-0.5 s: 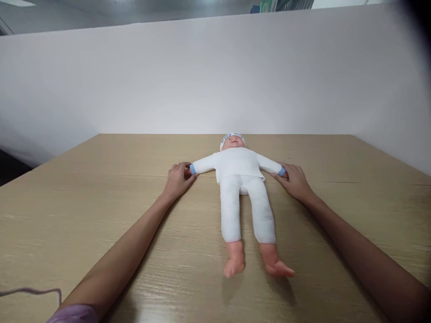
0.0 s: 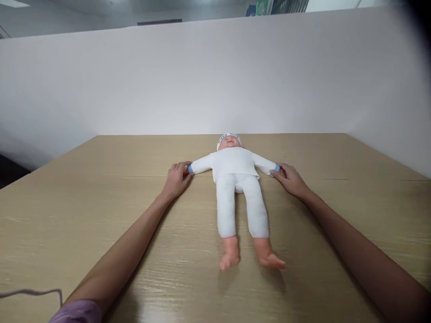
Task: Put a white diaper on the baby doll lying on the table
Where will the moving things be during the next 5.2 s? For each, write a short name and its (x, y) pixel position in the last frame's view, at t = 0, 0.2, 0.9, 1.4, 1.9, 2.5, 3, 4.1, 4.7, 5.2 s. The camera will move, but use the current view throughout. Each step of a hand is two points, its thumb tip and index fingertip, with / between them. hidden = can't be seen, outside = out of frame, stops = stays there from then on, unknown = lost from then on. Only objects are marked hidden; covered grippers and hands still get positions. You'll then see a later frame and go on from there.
white disposable diaper: hidden hidden outside outside hidden outside outside outside outside (233, 233)
left hand: (192, 174)/(192, 165) (190, 176)/(190, 166) outside outside unknown
right hand: (271, 171)/(271, 169) (272, 174)/(273, 168) outside outside unknown

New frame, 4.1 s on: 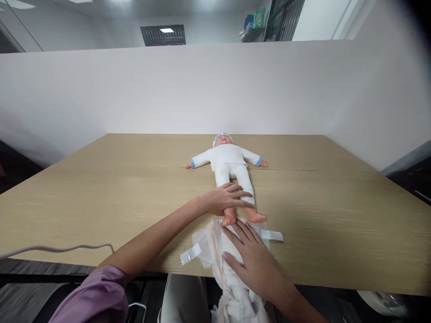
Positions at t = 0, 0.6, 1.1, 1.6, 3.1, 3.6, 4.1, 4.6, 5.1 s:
baby doll in white outfit: (228, 161) (225, 161) (225, 156) (224, 156) (223, 165) (223, 162) (223, 162) (223, 162) (224, 170)
white disposable diaper: (234, 278) (233, 269) (224, 208) hidden (223, 195) (222, 194) (225, 185) (224, 167) (224, 180)
left hand: (230, 210)/(253, 206) (241, 196)/(250, 192) (235, 155)/(235, 145) (232, 152)/(233, 143) (196, 208)/(213, 197) (196, 202)/(213, 199) (216, 184)/(217, 183) (218, 150)/(219, 154) (215, 163)/(213, 172)
right hand: (227, 253)/(222, 227) (226, 248)/(221, 221) (216, 188)/(215, 177) unknown

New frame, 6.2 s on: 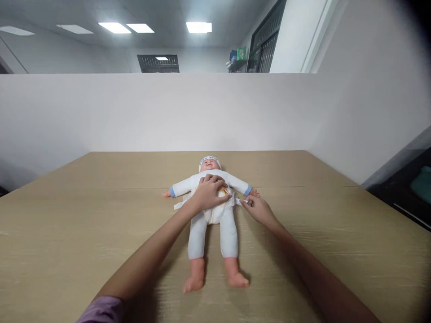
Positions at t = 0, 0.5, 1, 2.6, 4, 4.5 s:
left hand: (231, 196)/(229, 189) (227, 197)/(226, 187) (214, 193)/(215, 179) (186, 190)/(185, 197) (207, 193)/(208, 189) (206, 190)/(205, 188)
right hand: (242, 200)/(248, 205) (223, 186)/(227, 192) (226, 201)/(220, 189) (194, 200)/(196, 202) (208, 199)/(215, 196) (211, 196)/(214, 196)

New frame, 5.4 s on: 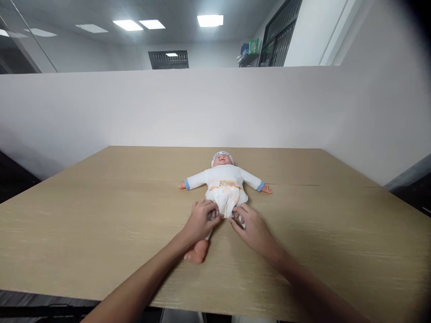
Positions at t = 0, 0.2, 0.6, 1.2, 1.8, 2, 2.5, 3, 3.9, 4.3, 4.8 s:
baby doll in white outfit: (225, 184) (225, 184) (225, 184) (225, 184) (225, 184) (225, 184) (225, 184) (225, 184) (232, 185) outside outside
white disposable diaper: (226, 198) (226, 197) (226, 198) (225, 200) (225, 200) (226, 200) (226, 200) (226, 199) (236, 201) outside outside
left hand: (222, 216)/(216, 219) (221, 214)/(220, 214) (221, 215)/(220, 216) (221, 211)/(209, 204) (221, 207)/(220, 209) (218, 204)/(219, 206) (218, 204)/(215, 206) (202, 194)/(200, 193) (205, 182)/(200, 178) outside outside
right hand: (232, 218)/(232, 217) (233, 222)/(229, 214) (230, 221)/(232, 215) (234, 211)/(241, 207) (233, 210)/(236, 214) (234, 207)/(238, 213) (238, 209)/(240, 213) (254, 195)/(252, 197) (250, 178)/(250, 176) (300, 270)/(286, 250) outside

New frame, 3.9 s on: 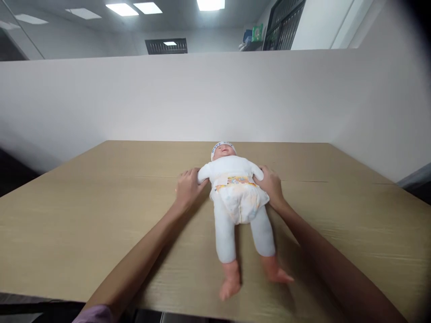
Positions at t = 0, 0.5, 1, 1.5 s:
baby doll in white outfit: (235, 182) outside outside outside
white disposable diaper: (239, 198) outside outside outside
left hand: (206, 178)/(201, 174) outside outside outside
right hand: (254, 175)/(254, 171) (316, 282)/(300, 258) outside outside

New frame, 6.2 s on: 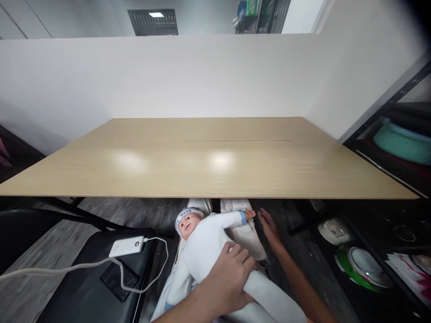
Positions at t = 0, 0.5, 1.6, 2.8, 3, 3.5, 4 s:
baby doll in white outfit: (222, 267) (221, 267) (216, 273) (232, 208) (229, 195) (222, 163) (221, 144)
left hand: (254, 298)/(251, 272) (256, 298)/(250, 273) (173, 287)/(165, 276) (193, 196)/(196, 179) (194, 181)/(192, 171) (198, 154)/(191, 151) (199, 140)/(192, 134)
right hand: (259, 214)/(258, 210) (241, 224)/(245, 209) (214, 234)/(202, 224) (265, 191)/(264, 183) (260, 181)/(259, 177) (245, 155)/(246, 153) (241, 140)/(241, 136)

